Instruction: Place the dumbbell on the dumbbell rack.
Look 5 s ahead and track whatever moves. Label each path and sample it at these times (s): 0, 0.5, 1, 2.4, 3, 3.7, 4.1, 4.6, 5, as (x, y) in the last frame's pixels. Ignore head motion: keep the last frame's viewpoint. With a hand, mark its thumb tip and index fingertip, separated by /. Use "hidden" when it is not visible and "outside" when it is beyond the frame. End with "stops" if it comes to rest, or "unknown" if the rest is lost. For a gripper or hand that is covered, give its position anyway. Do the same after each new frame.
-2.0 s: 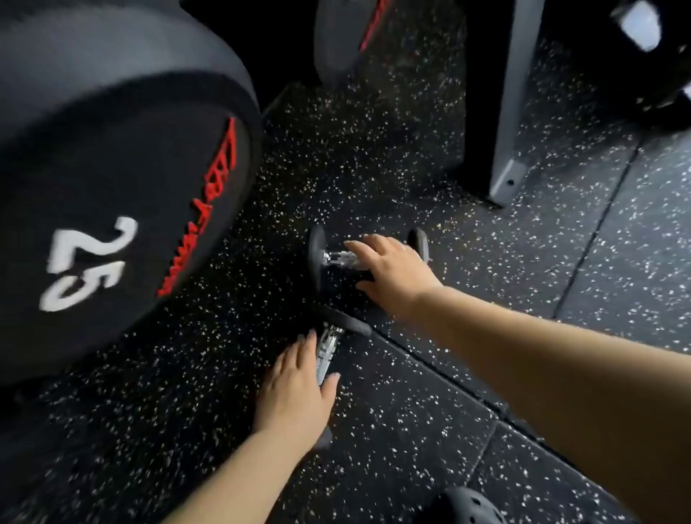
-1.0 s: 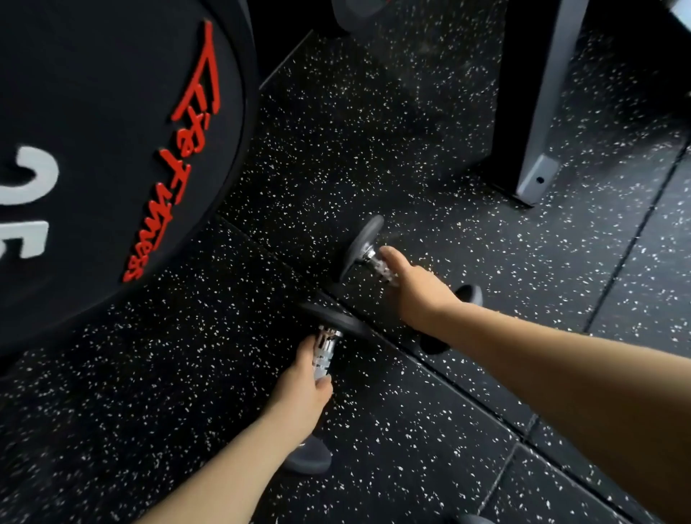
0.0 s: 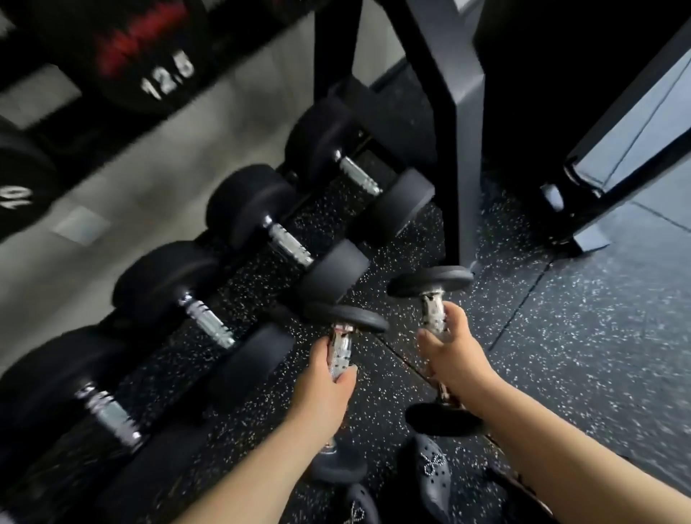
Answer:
small black 2.5 dumbbell: (338, 386) (140, 404) outside hidden hidden hidden hidden hidden hidden
small black 2.5 dumbbell: (438, 348) (328, 346) (154, 339) hidden hidden hidden hidden hidden hidden
left hand: (351, 366)/(331, 333) (158, 366)/(130, 323) outside unknown
right hand: (418, 328)/(428, 304) (284, 323)/(305, 280) (73, 336)/(123, 260) unknown

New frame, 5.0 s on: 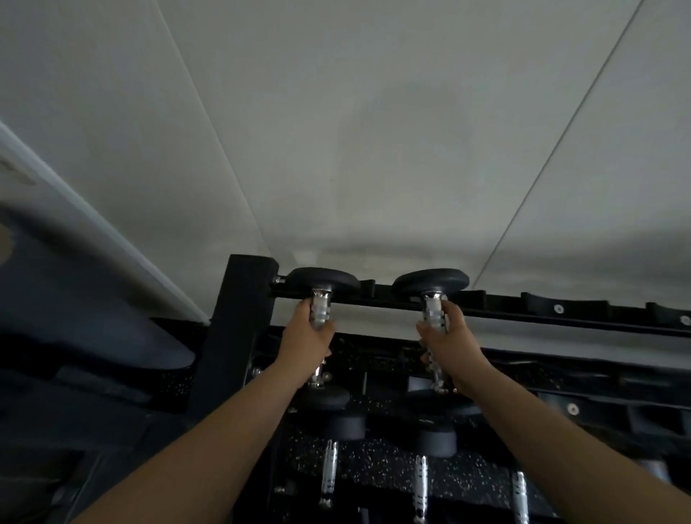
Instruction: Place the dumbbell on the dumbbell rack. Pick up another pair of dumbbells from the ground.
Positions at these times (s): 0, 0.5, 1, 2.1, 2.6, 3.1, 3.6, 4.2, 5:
small black 2.5 dumbbell: (320, 336) (333, 330) (331, 328) stops
small black 2.5 dumbbell: (436, 339) (444, 345) (451, 345) stops
left hand: (334, 320)/(326, 303) (346, 312)/(337, 299) (348, 312)/(337, 294) (335, 330)/(325, 300) (328, 350)/(315, 317) (297, 468)/(265, 426) outside outside outside
right hand: (418, 321)/(432, 299) (428, 326)/(442, 313) (435, 324)/(446, 312) (447, 344)/(464, 313) (459, 354)/(468, 313) (418, 425)/(419, 371) outside outside outside

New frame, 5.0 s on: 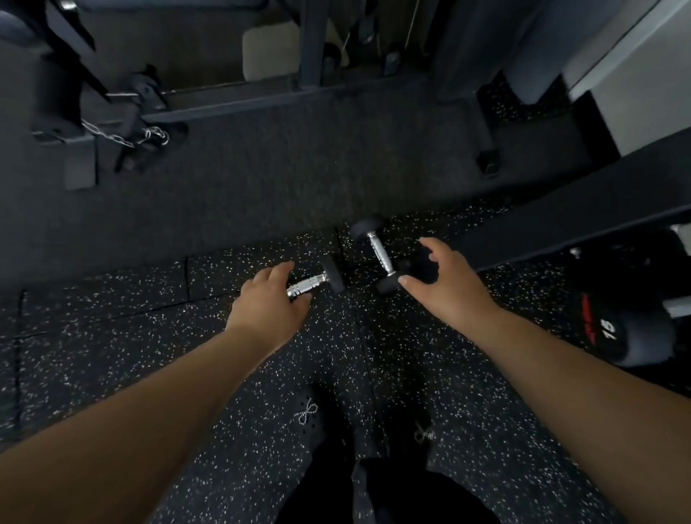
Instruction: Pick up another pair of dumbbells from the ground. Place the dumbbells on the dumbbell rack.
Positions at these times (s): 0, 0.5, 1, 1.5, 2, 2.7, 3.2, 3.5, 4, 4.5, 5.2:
thicker black dumbbell with chrome handle: (299, 288) (299, 288) (303, 285) (306, 282) (313, 258) (448, 163) outside outside hidden hidden outside
thicker black dumbbell with chrome handle: (380, 253) (380, 253) (382, 254) (382, 255) (393, 255) (595, 203) outside outside hidden hidden hidden
left hand: (307, 290)/(287, 257) (317, 282)/(302, 258) (317, 286)/(318, 269) (317, 282)/(318, 268) (326, 248)/(318, 231) (507, 109)/(464, 87) outside unknown
right hand: (400, 274)/(421, 233) (372, 266)/(378, 243) (373, 254)/(376, 234) (371, 255)/(376, 237) (381, 251)/(387, 232) (581, 182)/(597, 140) outside outside unknown

